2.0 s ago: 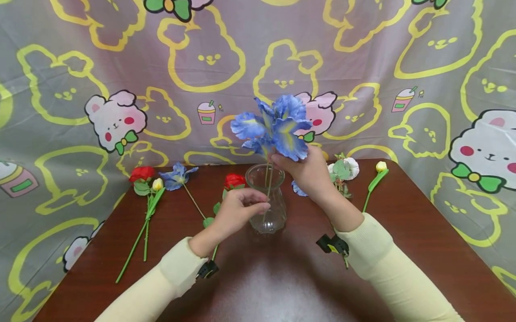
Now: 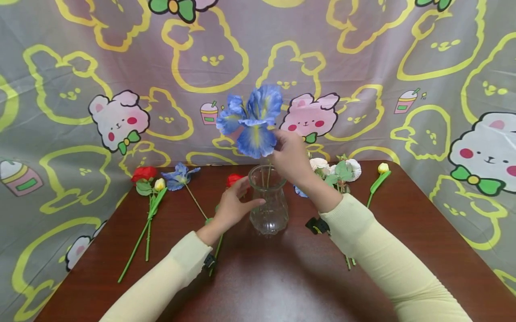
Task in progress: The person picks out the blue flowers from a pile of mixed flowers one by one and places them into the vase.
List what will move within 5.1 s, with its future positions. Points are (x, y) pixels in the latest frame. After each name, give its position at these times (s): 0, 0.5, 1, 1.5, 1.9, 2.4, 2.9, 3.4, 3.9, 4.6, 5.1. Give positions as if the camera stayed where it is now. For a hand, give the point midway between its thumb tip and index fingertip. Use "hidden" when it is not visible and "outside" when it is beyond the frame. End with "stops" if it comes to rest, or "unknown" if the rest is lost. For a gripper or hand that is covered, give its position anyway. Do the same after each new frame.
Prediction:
blue iris flower: (254, 127) (245, 146) (243, 155) (243, 159) (244, 162) stops
right hand: (261, 139) (257, 159) (254, 166) (253, 173) (260, 178) (262, 178) (261, 178) (258, 172) (275, 178) (282, 190) (277, 189)

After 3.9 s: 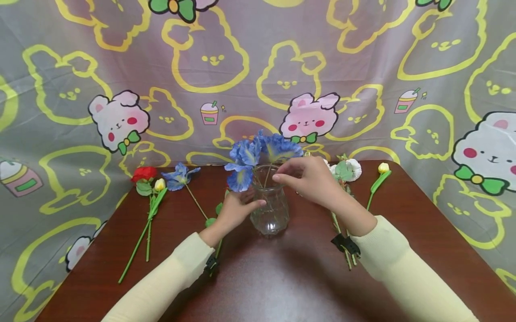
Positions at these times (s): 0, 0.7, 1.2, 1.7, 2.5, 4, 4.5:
left hand: (260, 194) (259, 195) (259, 195) (259, 195) (259, 195) (202, 209) (204, 211)
right hand: (275, 178) (283, 190) (277, 189) (273, 191) stops

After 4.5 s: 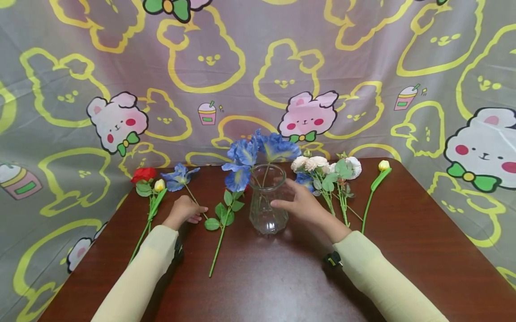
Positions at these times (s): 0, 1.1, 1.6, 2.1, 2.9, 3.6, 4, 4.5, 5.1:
blue iris flower: (181, 179) (179, 174) (174, 156) (178, 134) (187, 103) (255, 114) (276, 125) (285, 131) (288, 123)
left hand: (203, 211) (199, 209) (197, 198) (203, 188) (225, 187) (262, 202) (275, 208) (281, 213) (276, 212)
right hand: (272, 192) (272, 192) (273, 192) (271, 192) (280, 183) (281, 172) (276, 166) (277, 167) (279, 161)

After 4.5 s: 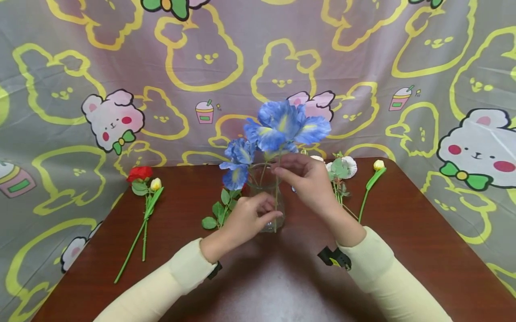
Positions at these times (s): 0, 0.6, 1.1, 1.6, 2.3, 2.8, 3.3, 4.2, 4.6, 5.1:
blue iris flower: (284, 131) (287, 123) (309, 78) (296, 79) (269, 126) (260, 147) (246, 157) (242, 167) stops
left hand: (278, 212) (274, 211) (254, 207) (259, 198) stops
right hand: (275, 167) (277, 160) (288, 125) (278, 120) (266, 154) (263, 171) (264, 178) (260, 183) stops

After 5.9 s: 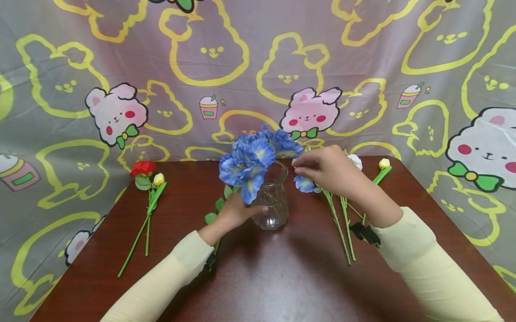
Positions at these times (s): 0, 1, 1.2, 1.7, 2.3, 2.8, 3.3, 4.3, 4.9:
pale pink flower sprig: (328, 196) (328, 196) (328, 196) (323, 186) (325, 185) (326, 182) (323, 181) (300, 191) (294, 196)
blue iris flower: (305, 183) (305, 183) (305, 183) (305, 183) (305, 183) (305, 183) (305, 183) (306, 171) (307, 170)
right hand: (295, 171) (332, 198) (330, 205) (332, 215) (335, 215) (336, 213) (333, 209) (315, 216) (308, 223)

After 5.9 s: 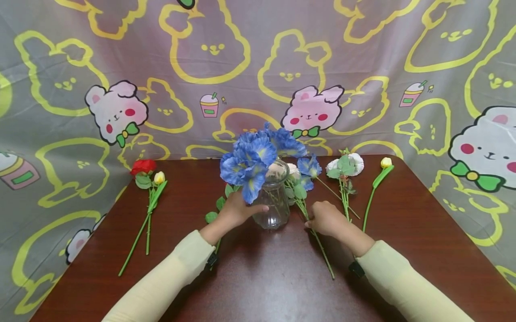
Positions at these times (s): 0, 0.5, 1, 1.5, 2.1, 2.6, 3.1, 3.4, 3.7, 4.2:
white flower sprig: (345, 182) (345, 182) (345, 182) (344, 183) (346, 182) (352, 181) (356, 180) stops
right hand: (311, 225) (327, 210) (348, 216) (347, 223) (353, 221) (365, 219) (375, 216) (375, 218) (375, 218) (370, 210)

